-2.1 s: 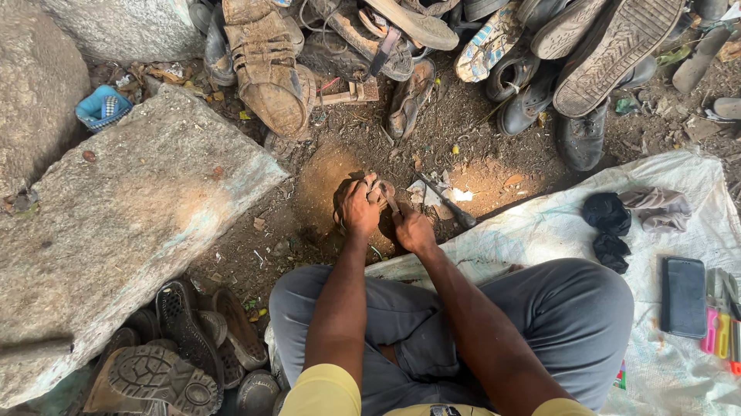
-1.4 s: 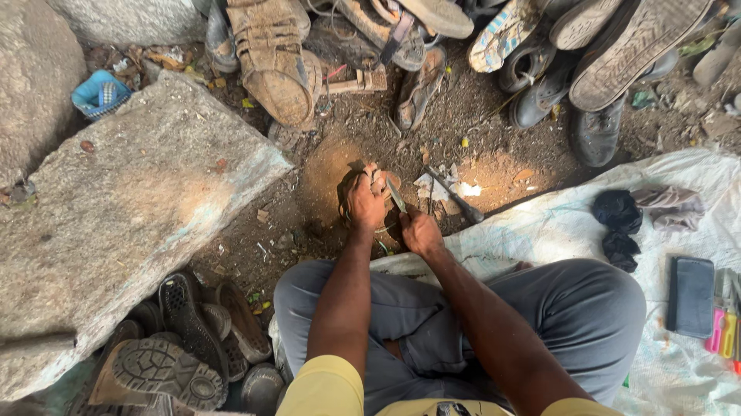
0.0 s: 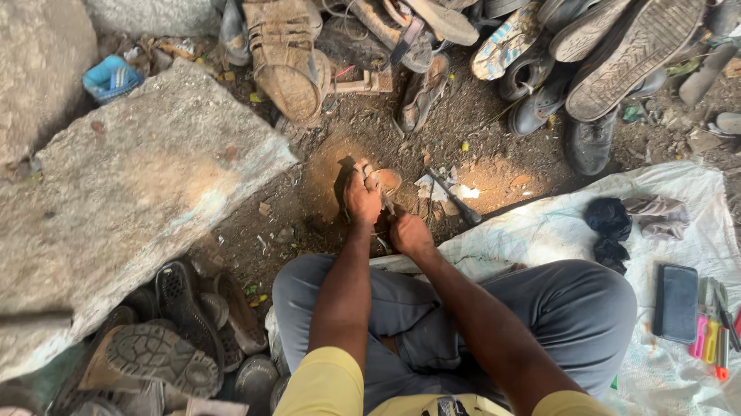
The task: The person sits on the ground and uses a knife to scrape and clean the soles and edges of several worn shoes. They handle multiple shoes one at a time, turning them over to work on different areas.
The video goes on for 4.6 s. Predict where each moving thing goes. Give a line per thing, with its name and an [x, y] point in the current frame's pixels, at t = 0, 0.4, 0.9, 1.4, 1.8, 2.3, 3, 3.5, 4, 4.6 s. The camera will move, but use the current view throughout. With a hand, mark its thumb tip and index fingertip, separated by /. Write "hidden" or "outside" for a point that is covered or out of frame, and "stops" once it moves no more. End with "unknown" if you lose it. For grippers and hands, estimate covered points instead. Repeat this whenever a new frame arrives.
knife: [388, 206] [386, 218] [413, 197] [395, 203] [400, 207] [398, 201] [395, 211] [395, 217] [389, 215] [391, 232]
small brown sandal with red strap: [383, 183] [385, 204] [393, 214] [396, 195] [402, 199] [403, 201] [401, 186] [392, 174] [385, 177] [389, 180]
left hand: [372, 173]/[365, 162] [356, 166]/[350, 160] [381, 213]/[370, 195] [375, 198]/[361, 192] [391, 202]/[368, 191] [382, 204]/[369, 193] [382, 197]/[380, 184] [378, 193]/[375, 176] [379, 189]/[376, 176] [376, 182]/[372, 173]
right hand: [391, 222]/[395, 222] [394, 235]/[401, 234] [411, 215]/[418, 209] [400, 218]/[403, 214] [402, 218]/[405, 209] [402, 220]/[406, 212] [394, 217]/[397, 210] [395, 229]/[397, 221] [391, 231]/[395, 222] [389, 240]/[392, 234]

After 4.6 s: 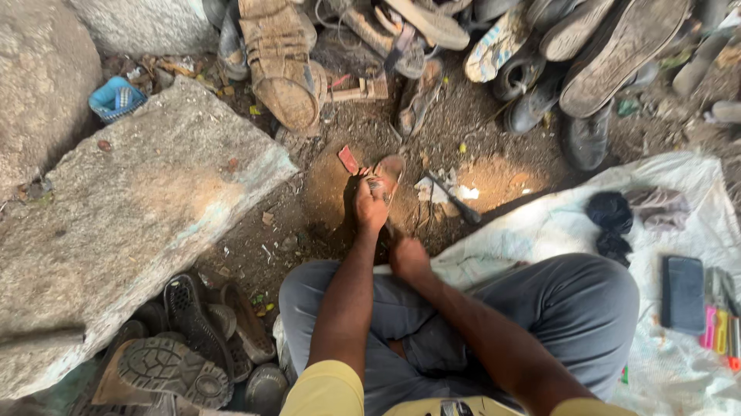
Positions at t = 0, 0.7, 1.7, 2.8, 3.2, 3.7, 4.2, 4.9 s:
knife: [393, 232] [434, 215] [719, 111] [511, 120] [528, 107] [542, 117] [526, 113] [447, 157]
small brown sandal with red strap: [386, 176] [399, 198] [427, 183] [502, 100] outside outside outside hidden
worn grey-brown flip-flop: [430, 22] [430, 22] [430, 22] [430, 22] [444, 10] [459, 80] [348, 130] [370, 198]
left hand: [376, 183]/[372, 174] [369, 172]/[365, 161] [407, 200]/[393, 173] [457, 141]/[446, 120] [449, 32]/[430, 22] [451, 95]/[454, 81] [340, 154]/[331, 143] [394, 210]/[380, 166]
right hand: [391, 240]/[394, 234] [434, 231]/[438, 218] [677, 116]/[685, 102] [500, 153]/[505, 133] [519, 137]/[522, 122] [525, 144]/[538, 125] [512, 142]/[518, 125] [456, 178]/[458, 154]

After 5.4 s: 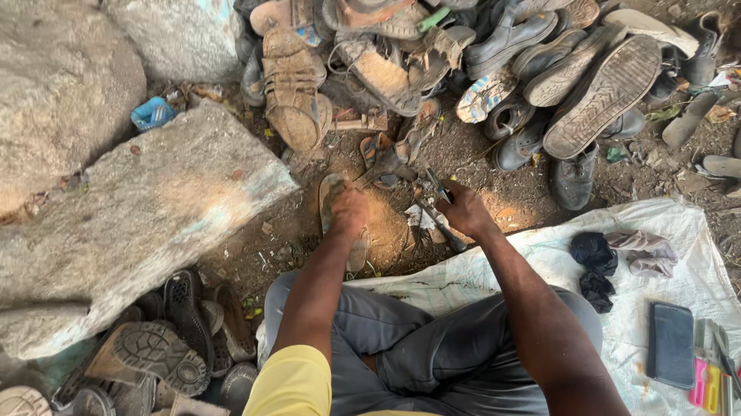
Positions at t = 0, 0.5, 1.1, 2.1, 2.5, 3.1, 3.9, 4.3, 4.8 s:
knife: [438, 186] [435, 181] [393, 213] [376, 206] [374, 220] [374, 222] [381, 238] [399, 210] [569, 75]
grey flip-flop strap: hidden hidden [316, 214] [307, 199] [307, 204] [308, 201] [308, 203] [311, 205] [504, 142]
left hand: [357, 197]/[349, 192] [365, 198]/[349, 190] [339, 195]/[339, 193] [343, 193]/[346, 198] [342, 197]/[343, 199] [340, 195]/[345, 196] [338, 194]/[346, 202] [343, 191]/[351, 200] [378, 237]/[362, 233]
right hand: [437, 200]/[444, 180] [437, 201]/[443, 180] [420, 227]/[415, 221] [383, 219]/[381, 213] [384, 230]/[385, 228] [384, 234]/[381, 230] [385, 244]/[395, 255] [388, 232]/[398, 213] [549, 128]/[557, 115]

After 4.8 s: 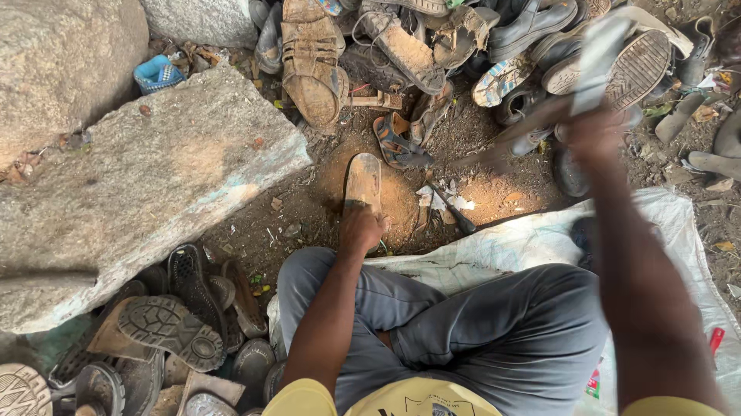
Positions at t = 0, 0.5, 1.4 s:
knife: [596, 67] [435, 174] [381, 205]
worn grey-brown flip-flop: [364, 193] [364, 180] [359, 176]
left hand: [389, 217]/[371, 213] [392, 215]/[378, 194] [369, 204]/[366, 200]
right hand: [571, 119]/[579, 107] [449, 197]/[441, 191] [380, 203]/[383, 200]

